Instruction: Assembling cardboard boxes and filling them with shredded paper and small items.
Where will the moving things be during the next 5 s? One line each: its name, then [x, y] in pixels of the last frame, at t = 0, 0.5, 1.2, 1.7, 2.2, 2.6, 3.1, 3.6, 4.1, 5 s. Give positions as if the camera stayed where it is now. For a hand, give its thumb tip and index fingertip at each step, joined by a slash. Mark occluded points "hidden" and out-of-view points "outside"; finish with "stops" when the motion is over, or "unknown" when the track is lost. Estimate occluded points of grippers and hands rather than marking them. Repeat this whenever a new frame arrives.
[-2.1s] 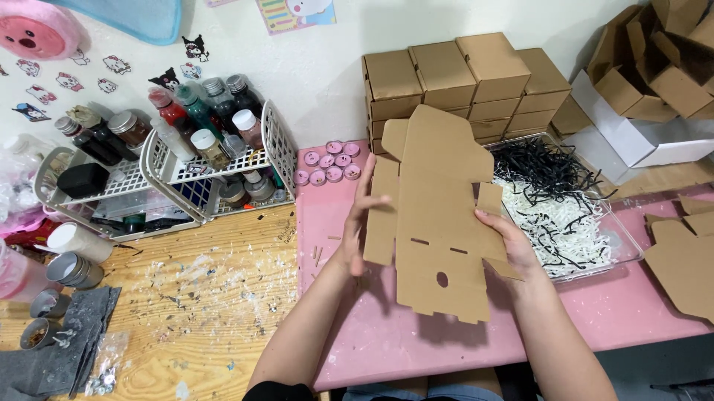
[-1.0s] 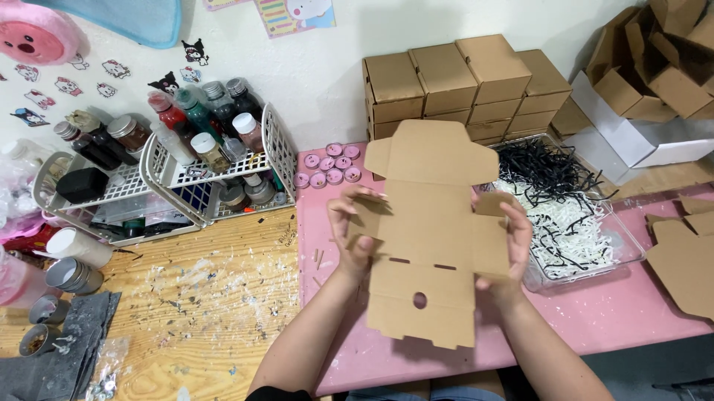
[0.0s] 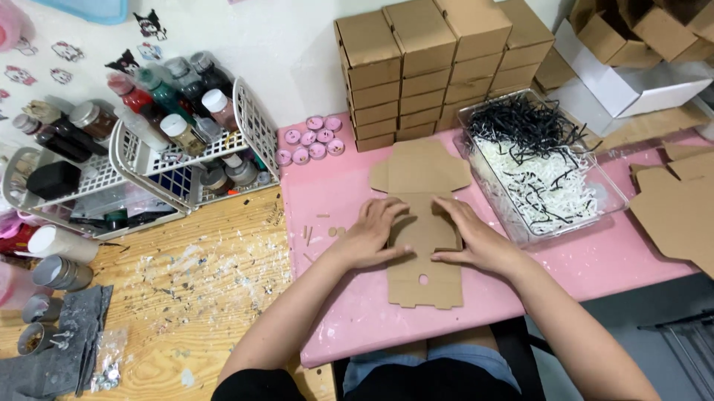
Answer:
left hand: [409, 250]/[405, 207] [399, 233]/[391, 202] [407, 241]/[392, 227] [401, 255]/[391, 250] [404, 262]/[396, 250] [412, 334]/[416, 266] [414, 268]/[402, 251] [414, 274]/[405, 248] [407, 279]/[403, 264] [410, 281]/[403, 271]
right hand: [433, 260]/[433, 201] [434, 243]/[439, 204] [438, 236]/[451, 221] [456, 244]/[463, 225] [460, 273]/[461, 260] [457, 278]/[463, 270] [454, 282]/[459, 267] [446, 278]/[446, 252] [443, 276]/[444, 263] [440, 281]/[446, 275]

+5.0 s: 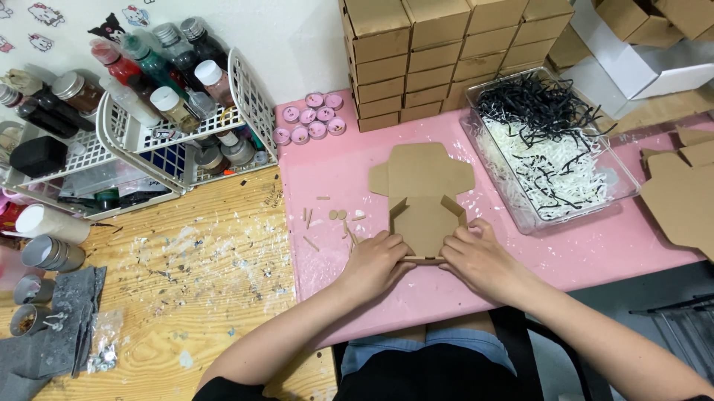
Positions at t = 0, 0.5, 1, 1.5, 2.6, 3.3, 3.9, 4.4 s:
brown cardboard mailer box: [425, 221] [424, 211] [425, 202] [425, 199] [432, 200] [435, 161] [424, 152] [423, 154]
left hand: [412, 266]/[405, 256] [413, 273]/[401, 236] [408, 254]/[403, 194] [408, 257]/[405, 198] [424, 256]/[396, 188] [422, 209]/[361, 138] [408, 194]/[368, 147] [413, 203]/[375, 146]
right hand: [442, 267]/[448, 260] [441, 274]/[445, 229] [450, 261]/[453, 190] [466, 184]/[457, 173] [456, 185]/[445, 172] [472, 142]/[452, 139] [472, 153]/[491, 123] [464, 154]/[460, 135]

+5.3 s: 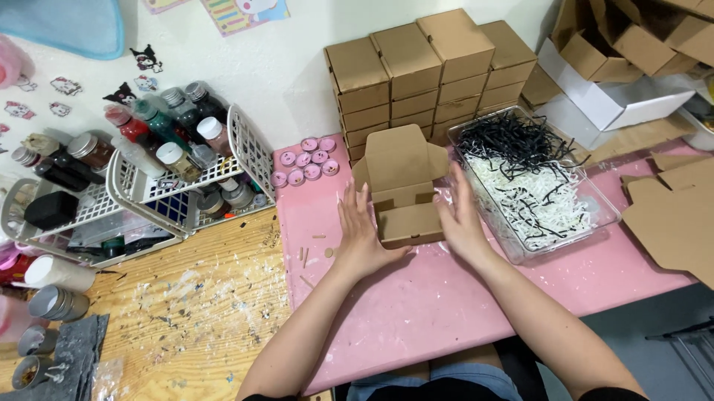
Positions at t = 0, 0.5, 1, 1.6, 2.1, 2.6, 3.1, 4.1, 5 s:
brown cardboard mailer box: [404, 205] [433, 202] [433, 202] [433, 202] [433, 202] [433, 202] [433, 202] [433, 202] [409, 206]
clump of black and white shredded paper: hidden hidden [549, 209] [606, 129] [529, 131] [455, 134] [427, 207] [426, 200] [422, 208]
left hand: [410, 249]/[360, 185] [449, 231]/[445, 200] [541, 219]/[546, 170] [520, 187]/[521, 189] [548, 180]/[544, 166] [570, 186]/[569, 171] [589, 198]/[575, 171] [518, 214]/[529, 194] [408, 219]/[409, 191]
right hand: [437, 199]/[455, 163] [548, 186]/[571, 172] [546, 199]/[545, 190] [668, 89]/[655, 77] unknown

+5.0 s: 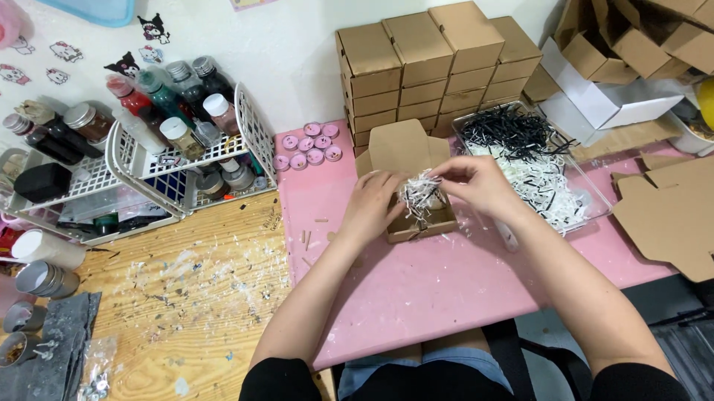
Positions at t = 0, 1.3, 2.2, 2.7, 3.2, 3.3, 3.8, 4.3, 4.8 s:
clump of black and white shredded paper: [421, 195] [422, 204] [422, 208] [415, 218] [422, 218] [416, 219] [426, 212] [427, 210] [419, 213]
left hand: [405, 206]/[407, 178] [417, 238]/[412, 225] [409, 218]/[408, 205] [418, 250]/[402, 185] [417, 246]/[410, 208] [417, 247]/[409, 204] [416, 222]/[405, 217] [444, 239]/[444, 215] [415, 213]/[397, 216]
right hand: [440, 184]/[432, 176] [444, 207]/[441, 191] [436, 185]/[436, 182] [415, 196]/[416, 189] [431, 210]/[432, 200] [427, 216]/[428, 205] [436, 196]/[435, 187] [488, 209]/[485, 197] [472, 213]/[471, 201]

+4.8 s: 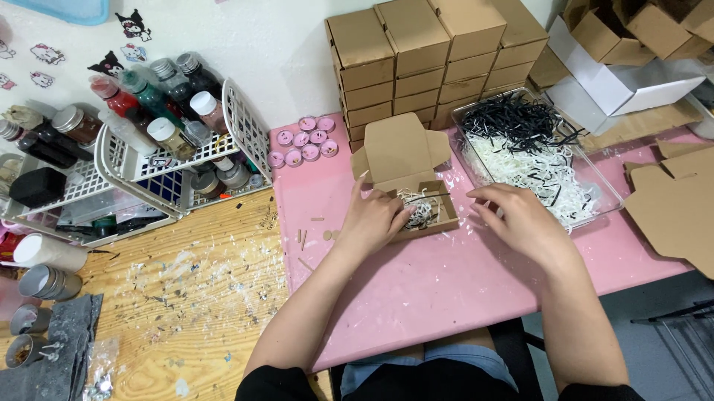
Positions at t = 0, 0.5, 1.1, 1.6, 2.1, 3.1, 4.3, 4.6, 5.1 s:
brown cardboard mailer box: [408, 192] [414, 188] [428, 192] [425, 191] [409, 204] [352, 213] stops
clump of black and white shredded paper: [417, 209] [425, 206] [438, 209] [435, 208] [422, 219] [377, 231] stops
small clear plastic bag: hidden hidden [562, 105] [576, 99] [487, 110] [389, 184] [385, 196] [388, 196] [299, 131]
left hand: [413, 209]/[395, 212] [407, 213]/[410, 203] [418, 218]/[420, 205] [426, 229]/[422, 210] [418, 208]/[414, 177] [388, 184]/[387, 193] [378, 164]/[373, 158] [368, 162]/[360, 162] [282, 120]/[271, 124]
right hand: [473, 209]/[472, 195] [599, 128]/[598, 122] [580, 123]/[575, 122] [591, 93]/[593, 89] [511, 101]/[510, 100] [403, 203]/[401, 187] [393, 174]/[393, 162] [394, 169]/[389, 155] [333, 174]/[329, 146]

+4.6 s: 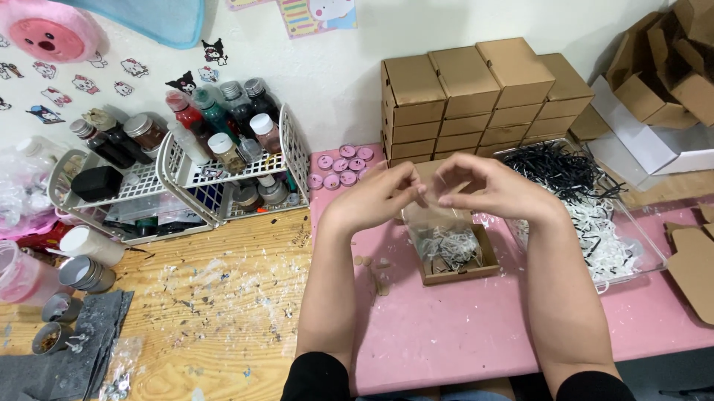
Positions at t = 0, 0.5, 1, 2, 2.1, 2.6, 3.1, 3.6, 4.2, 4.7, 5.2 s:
small clear plastic bag: [435, 223] [357, 153] [365, 160] [400, 174] [398, 173] [391, 185] [375, 175] [405, 191] [447, 233] [448, 236] [441, 210]
pink tealight candle: [368, 171] [368, 171] [368, 171] [368, 171] [368, 171] [368, 171] [384, 258] [397, 261] [439, 186] [442, 260] [437, 222]
left hand: [421, 188]/[411, 188] [344, 142]/[332, 144] [344, 140]/[332, 148] [366, 150]/[370, 155] [364, 151]/[370, 153] [362, 151]/[364, 154] [363, 161]/[354, 159] [398, 188]/[393, 179] [435, 235]/[439, 225] [437, 237]/[443, 226] [438, 197]/[440, 168]
right hand: [445, 198]/[440, 184] [374, 196]/[373, 170] [356, 191]/[350, 186] [438, 195]/[439, 194] [439, 190]/[436, 190] [428, 192]/[426, 197] [390, 269]/[384, 244] [403, 276]/[389, 253] [460, 201]/[444, 166] [467, 208]/[447, 191] [458, 213]/[451, 204]

